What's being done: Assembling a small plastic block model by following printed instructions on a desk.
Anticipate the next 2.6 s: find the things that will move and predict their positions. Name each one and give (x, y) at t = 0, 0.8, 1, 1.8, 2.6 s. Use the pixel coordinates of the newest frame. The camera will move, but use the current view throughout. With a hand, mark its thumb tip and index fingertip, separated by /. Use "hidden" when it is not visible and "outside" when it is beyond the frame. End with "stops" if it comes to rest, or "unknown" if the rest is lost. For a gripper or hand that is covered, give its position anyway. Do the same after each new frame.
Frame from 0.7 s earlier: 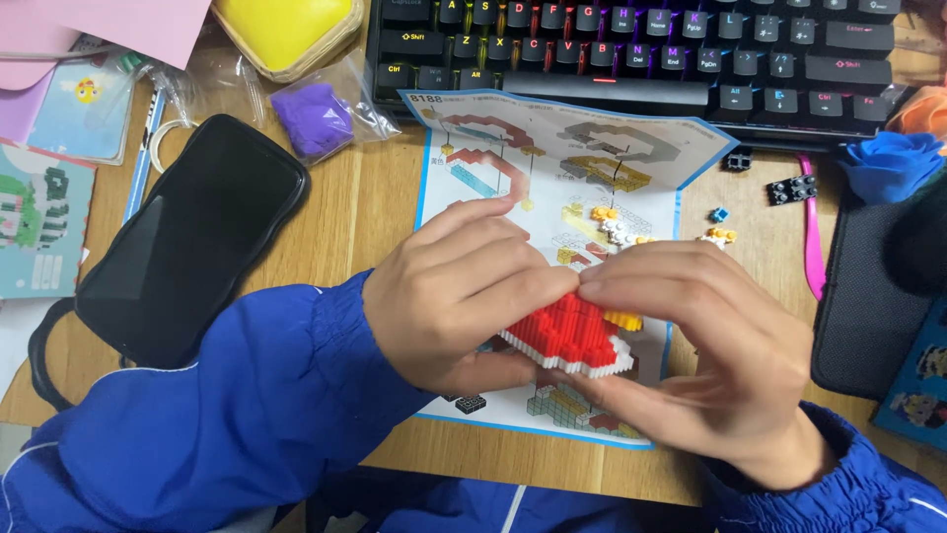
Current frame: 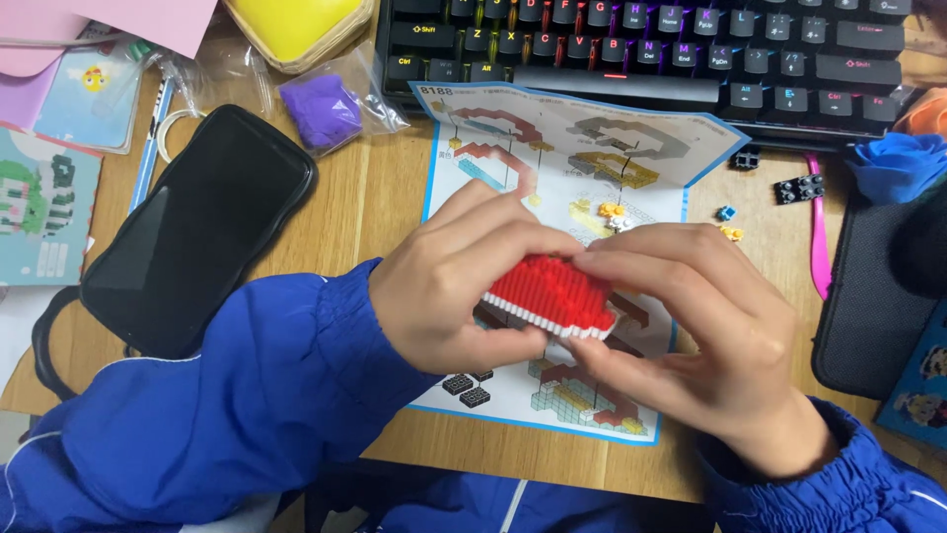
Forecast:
red, white and yellow block model: (549, 298) (557, 305) (562, 313) (573, 284) (579, 268)
left hand: (553, 321)/(569, 249) (558, 331)/(574, 254) (565, 352)/(577, 262) (563, 305)/(561, 282) (584, 341)/(568, 190)
right hand: (568, 329)/(593, 258) (573, 338)/(609, 263) (578, 339)/(611, 274) (560, 379)/(633, 216) (609, 304)/(615, 254)

